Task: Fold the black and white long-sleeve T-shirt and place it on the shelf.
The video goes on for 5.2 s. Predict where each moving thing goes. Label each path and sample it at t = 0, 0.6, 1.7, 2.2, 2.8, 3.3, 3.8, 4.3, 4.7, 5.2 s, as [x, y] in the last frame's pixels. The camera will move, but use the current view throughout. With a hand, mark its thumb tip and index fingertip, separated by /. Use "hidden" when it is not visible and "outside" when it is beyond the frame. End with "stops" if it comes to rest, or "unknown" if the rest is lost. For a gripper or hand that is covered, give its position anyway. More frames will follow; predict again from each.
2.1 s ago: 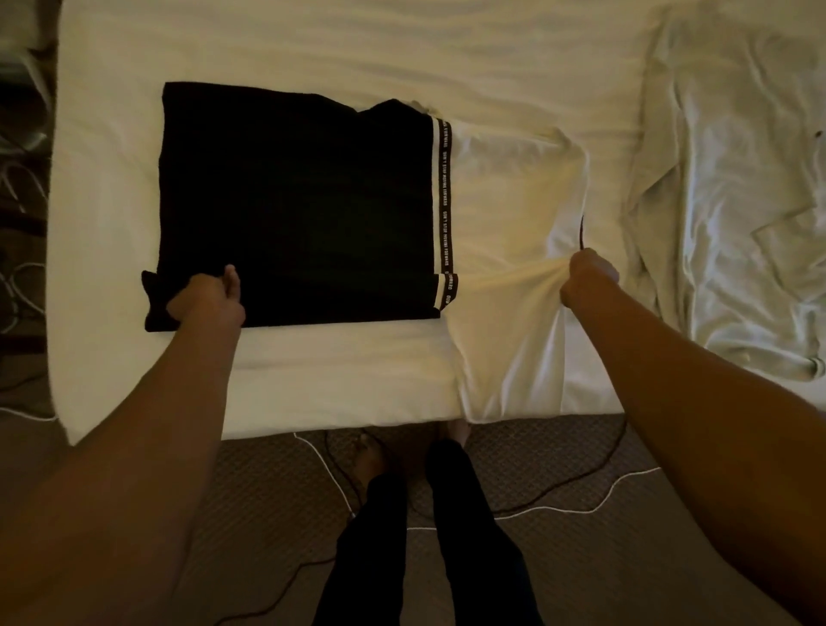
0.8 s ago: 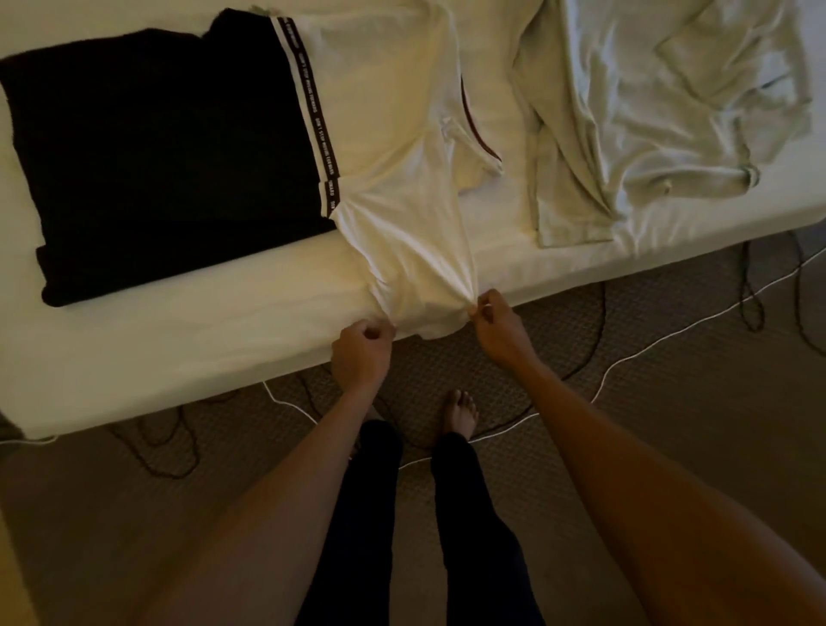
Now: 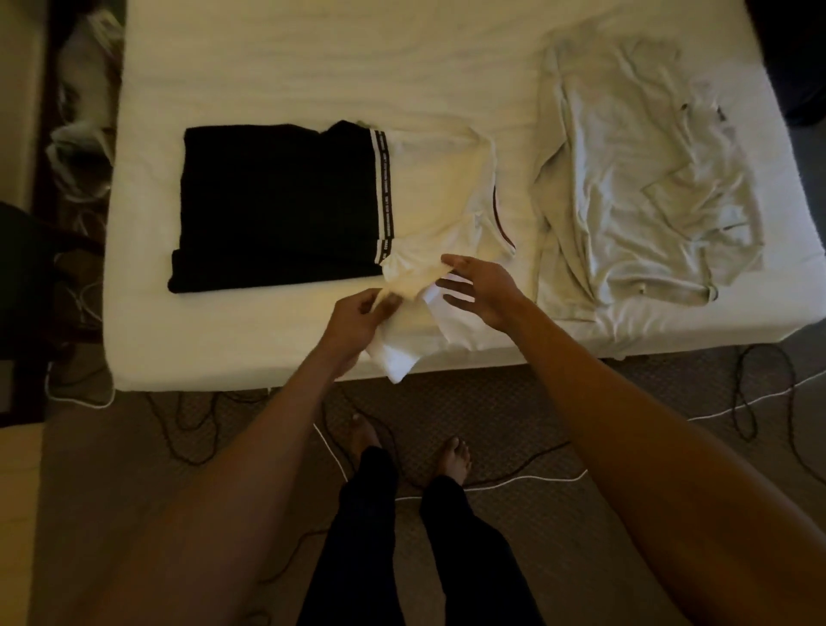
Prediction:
black and white long-sleeve T-shirt: [342, 207] [336, 200] [340, 206] [344, 201] [353, 211] [353, 211] [350, 208] [339, 199] [339, 193] [325, 174]
left hand: [397, 300]/[401, 300] [284, 178]/[302, 194] [392, 196]/[399, 191] [401, 189]/[408, 174] [288, 244]/[289, 225] [246, 247]/[248, 236] [265, 201]/[256, 196] [286, 109]/[280, 108] [283, 46]/[282, 53] [211, 53]/[231, 68]
right hand: [456, 265]/[441, 263] [367, 161]/[369, 159] [495, 236]/[500, 242] [501, 240]/[508, 223] [360, 233]/[354, 224] [370, 232]/[375, 217] [378, 202]/[383, 200] [406, 203]/[409, 219] [400, 135]/[382, 167] [390, 115]/[398, 132]

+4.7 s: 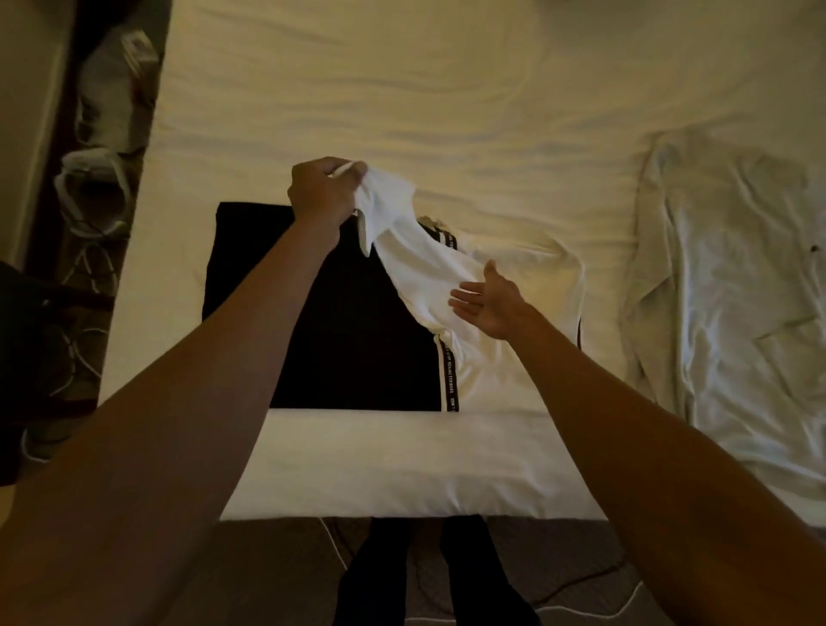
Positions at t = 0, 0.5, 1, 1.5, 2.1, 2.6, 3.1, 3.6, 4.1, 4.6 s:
black and white long-sleeve T-shirt: [398, 310] [394, 311] [399, 314] [399, 319] [409, 319] [412, 319] [401, 317] [395, 317] [393, 311] [398, 308]
left hand: [366, 165]/[362, 169] [293, 231]/[309, 223] [265, 310]/[246, 302] [435, 368]/[423, 359] [450, 417]/[453, 407] [457, 412]/[454, 408] [338, 364]/[335, 379] [297, 381]/[281, 389] [442, 327]/[462, 320] [462, 325]/[463, 308]
right hand: [486, 263]/[456, 291] [478, 242]/[481, 252] [482, 348]/[482, 347] [568, 382]/[588, 367] [589, 409]/[596, 408] [591, 420]/[604, 406] [543, 375]/[543, 392] [542, 409]/[550, 418] [546, 377]/[547, 378] [542, 377]/[553, 385]

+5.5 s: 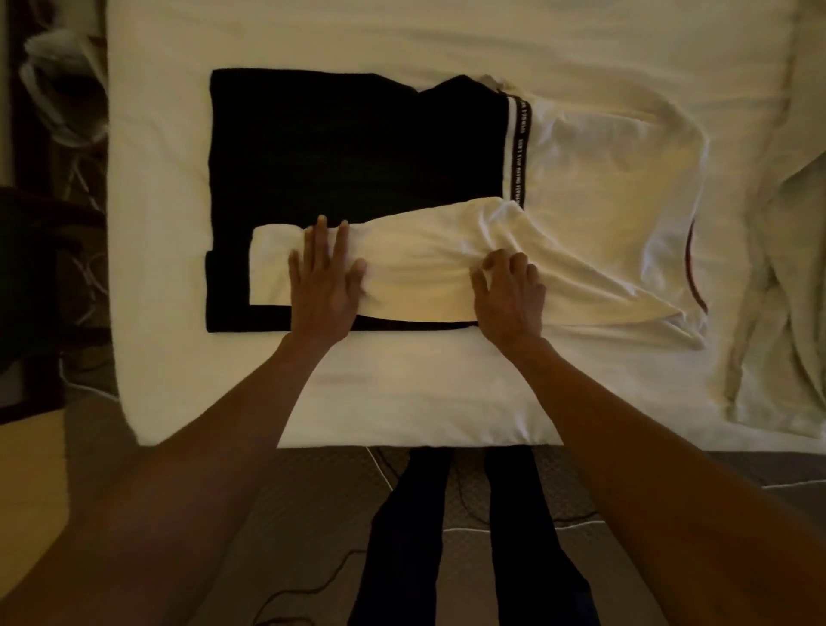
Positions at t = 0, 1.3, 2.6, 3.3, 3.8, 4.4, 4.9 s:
black and white long-sleeve T-shirt: [454, 213] [454, 213] [472, 182] [462, 208] [485, 145] [477, 153] [476, 196]
left hand: [357, 264]/[340, 226] [344, 150]/[339, 146] outside outside/[378, 0] outside outside [597, 40]/[627, 28]
right hand: [477, 268]/[490, 268] [519, 147]/[529, 165] [547, 12]/[533, 67] [492, 0]/[497, 8] outside outside [653, 96]/[663, 100]

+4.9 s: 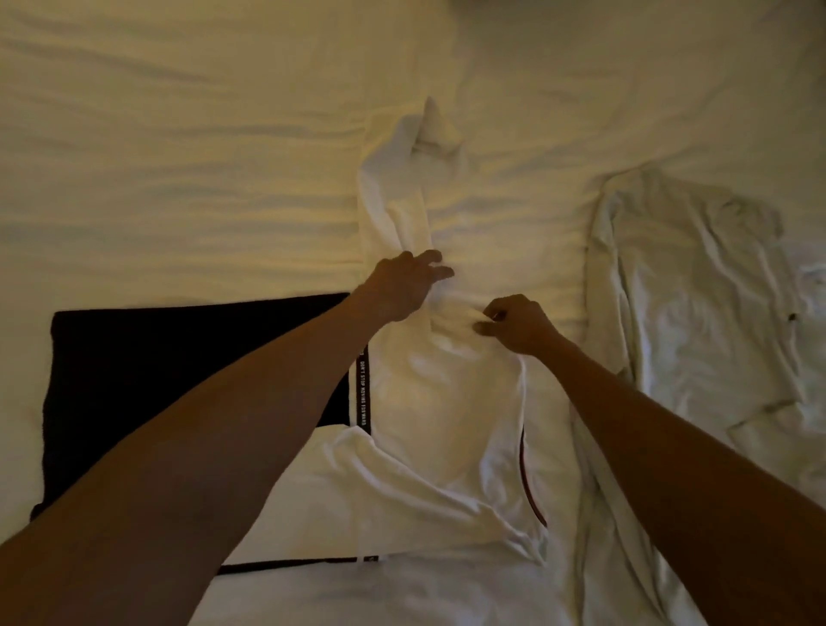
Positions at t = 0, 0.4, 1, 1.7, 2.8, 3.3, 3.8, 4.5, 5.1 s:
black and white long-sleeve T-shirt: [316, 432] [316, 432] [317, 430] [282, 450] [312, 465] [312, 468] [327, 467] [327, 467] [309, 482]
left hand: [419, 283]/[446, 269] [441, 238]/[454, 223] [208, 308]/[208, 291] [138, 350]/[145, 349] [115, 421]/[102, 411] [32, 491]/[30, 490] [46, 483]/[6, 469] [443, 310]/[425, 298] [455, 235]/[428, 250]
right hand: [472, 328]/[484, 327] [505, 315]/[509, 308] [411, 227]/[452, 222] [471, 275]/[480, 306] [268, 490]/[281, 449] [279, 497]/[293, 480] [292, 501]/[301, 478] [488, 330]/[514, 321] [432, 322]/[421, 296]

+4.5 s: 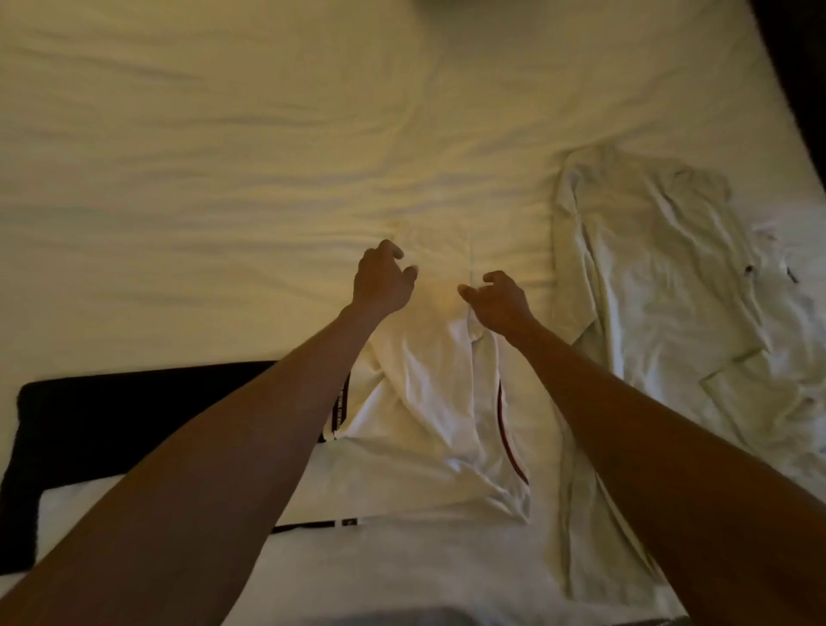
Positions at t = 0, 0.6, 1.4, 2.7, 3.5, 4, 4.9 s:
black and white long-sleeve T-shirt: [316, 449] [289, 444] [283, 428] [281, 430] [273, 426] [282, 416] [293, 410]
left hand: [416, 265]/[399, 257] [417, 176]/[396, 201] outside/[176, 584] [346, 358]/[338, 354] [378, 449]/[348, 430] [326, 461]/[315, 469] outside
right hand: [460, 283]/[486, 279] [399, 258]/[389, 238] [420, 489]/[427, 472] [482, 329]/[484, 337] [451, 396]/[475, 408] [476, 388]/[494, 394] [345, 618]/[352, 565]

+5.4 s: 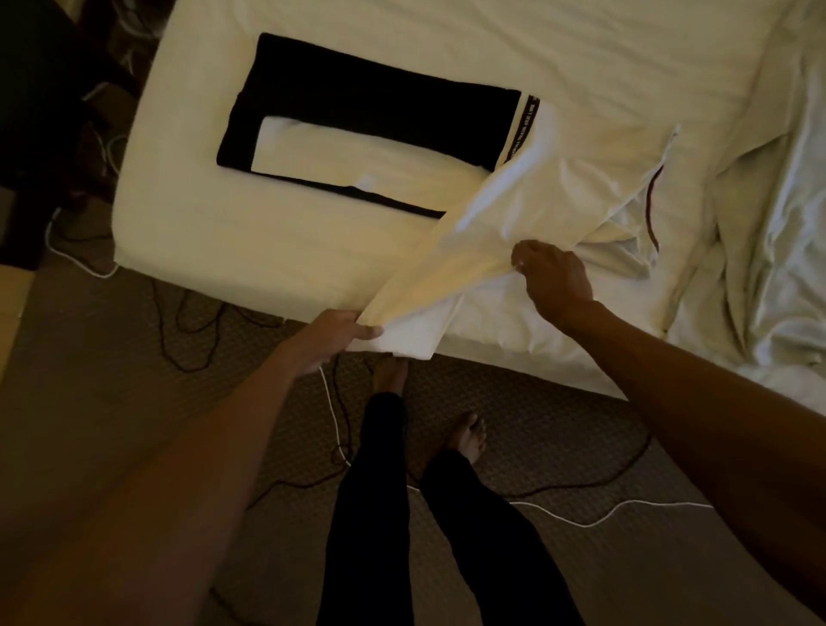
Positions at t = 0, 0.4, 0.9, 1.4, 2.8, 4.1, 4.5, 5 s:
black and white long-sleeve T-shirt: [454, 157] [454, 153] [457, 137] [466, 126] [448, 146] [453, 149] stops
left hand: [388, 326]/[380, 323] [355, 287]/[371, 296] [381, 202]/[387, 214] [461, 174]/[450, 169] [301, 45]/[292, 59] [560, 171]/[568, 135] [552, 160]/[543, 136] [277, 115]/[238, 105]
right hand: [532, 265]/[522, 266] [465, 341]/[458, 259] [399, 238]/[408, 229] [479, 147]/[482, 172] [576, 109]/[585, 120] [615, 144]/[640, 112] [604, 141]/[628, 115] [338, 78]/[339, 60]

